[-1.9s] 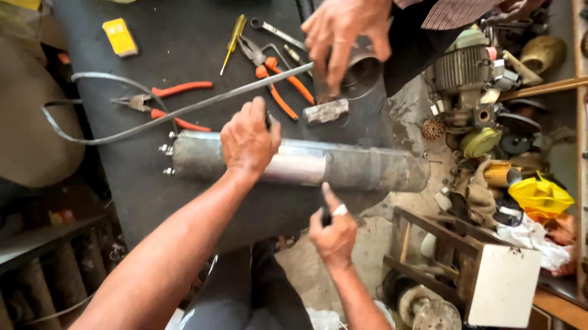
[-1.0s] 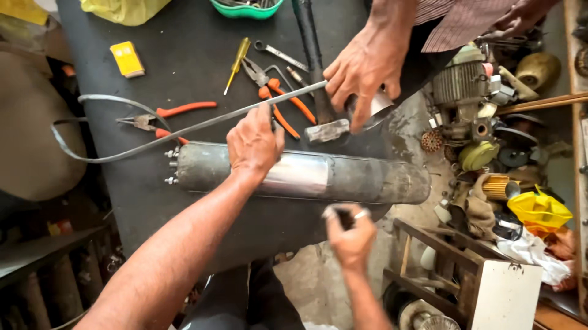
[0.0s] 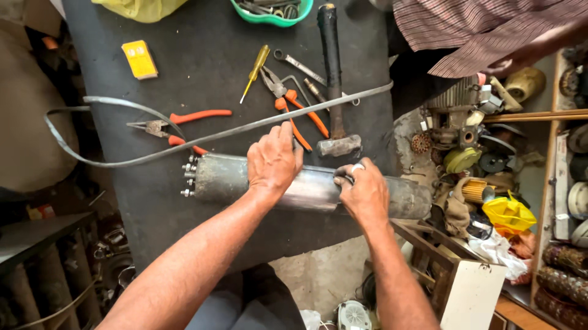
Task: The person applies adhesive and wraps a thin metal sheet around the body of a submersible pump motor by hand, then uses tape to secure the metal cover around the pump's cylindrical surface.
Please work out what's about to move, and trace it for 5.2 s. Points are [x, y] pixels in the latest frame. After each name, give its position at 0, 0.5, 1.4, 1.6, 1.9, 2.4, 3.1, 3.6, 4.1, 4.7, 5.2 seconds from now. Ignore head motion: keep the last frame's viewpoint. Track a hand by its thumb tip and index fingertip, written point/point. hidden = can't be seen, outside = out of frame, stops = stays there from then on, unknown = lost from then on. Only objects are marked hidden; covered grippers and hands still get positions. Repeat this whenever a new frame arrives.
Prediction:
small piece of dark adhesive putty: [345, 177] [367, 185] [349, 173] [349, 173] [351, 180] [348, 175] [345, 179] [360, 213] [351, 215] [343, 218] [329, 239]
right hand: [337, 180]/[339, 174] [356, 182]/[356, 175] [345, 181]/[340, 167] [344, 181]/[343, 169] [350, 188]/[338, 172] [340, 183]/[336, 170] [343, 181]/[340, 173] [346, 213]/[347, 206] [338, 208]/[343, 205] [337, 206]/[340, 196] [328, 232]/[337, 200]

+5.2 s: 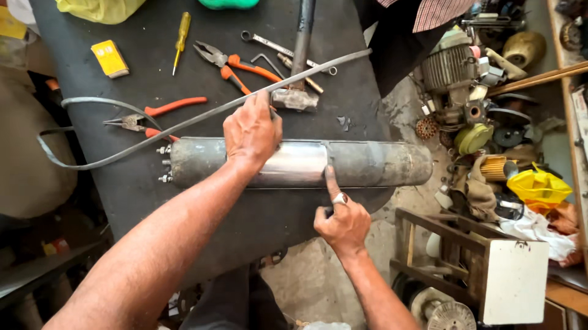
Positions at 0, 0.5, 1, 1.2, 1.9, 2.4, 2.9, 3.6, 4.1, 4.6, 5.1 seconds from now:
small piece of dark adhesive putty: [328, 212] [319, 219] [315, 221] [313, 201] [304, 121] [306, 116] [337, 210] [329, 203] [335, 200] [338, 199] [339, 198]
left hand: [275, 115]/[267, 104] [275, 113]/[266, 103] [275, 112]/[266, 103] [276, 112]/[268, 102] [293, 131]/[293, 119] [294, 129]/[295, 120] [294, 125]/[290, 118] [294, 128]/[288, 122] stops
right hand: [327, 206]/[329, 168] [318, 214]/[326, 179] [314, 216]/[324, 186] [313, 220]/[321, 192] [304, 122]/[302, 118] [297, 126]/[302, 118] [322, 201]/[325, 197] [320, 192]/[323, 192] [319, 188]/[334, 199] stops

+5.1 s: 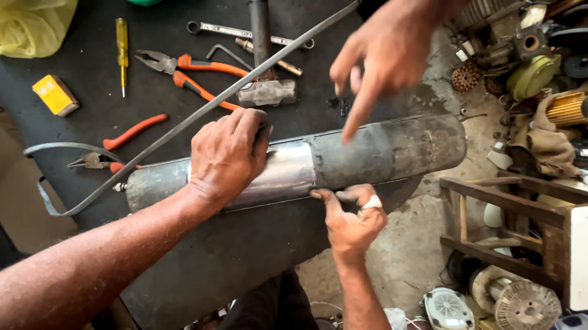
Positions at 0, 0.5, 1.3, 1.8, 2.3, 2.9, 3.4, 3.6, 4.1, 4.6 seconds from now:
small piece of dark adhesive putty: [345, 202] [373, 206] [346, 198] [344, 202] [339, 199] [334, 195] [337, 194] [343, 202] hidden hidden
right hand: [321, 188]/[341, 201] [338, 207]/[359, 204] [318, 196]/[343, 192] [314, 200]/[341, 192] [320, 189]/[343, 190] [308, 188]/[339, 184] [313, 184]/[344, 186] [314, 195]/[345, 182] [322, 206]/[327, 175] [316, 215]/[318, 183]

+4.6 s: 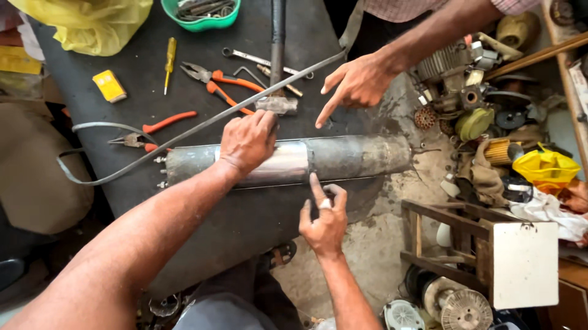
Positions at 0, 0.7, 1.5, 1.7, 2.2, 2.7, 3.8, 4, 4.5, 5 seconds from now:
right hand: [309, 199]/[314, 171] [318, 190]/[324, 166] [358, 130]/[362, 113] [305, 201]/[317, 170] [291, 202]/[311, 172] [295, 197]/[312, 167] [300, 199]/[314, 179] [299, 194]/[316, 171] [302, 190]/[315, 169] [297, 205]/[312, 182]

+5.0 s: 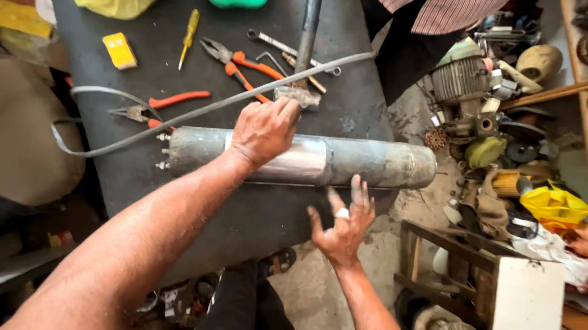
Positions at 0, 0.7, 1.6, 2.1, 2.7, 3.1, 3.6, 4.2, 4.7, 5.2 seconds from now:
right hand: [308, 208]/[329, 184] [301, 201]/[325, 176] [357, 153]/[359, 140] [316, 214]/[323, 190] [304, 210]/[318, 187] [305, 215]/[308, 196] [301, 207]/[320, 185] [315, 205]/[322, 190] [306, 205]/[322, 188] [305, 200]/[324, 183]

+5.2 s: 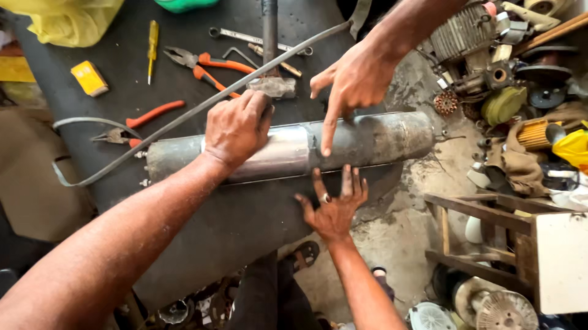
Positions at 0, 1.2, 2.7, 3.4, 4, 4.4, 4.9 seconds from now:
cylindrical metal pump motor: [291, 149] [291, 151] [284, 150] [280, 151] [277, 149] stops
left hand: [272, 112]/[266, 107] [270, 112]/[264, 108] [267, 107]/[260, 104] [267, 118]/[264, 115] stops
right hand: [298, 192]/[314, 170] [298, 205]/[311, 180] [298, 187]/[326, 144] [312, 126]/[327, 101] [297, 206]/[313, 157] [294, 189]/[314, 144] [300, 189]/[313, 146]

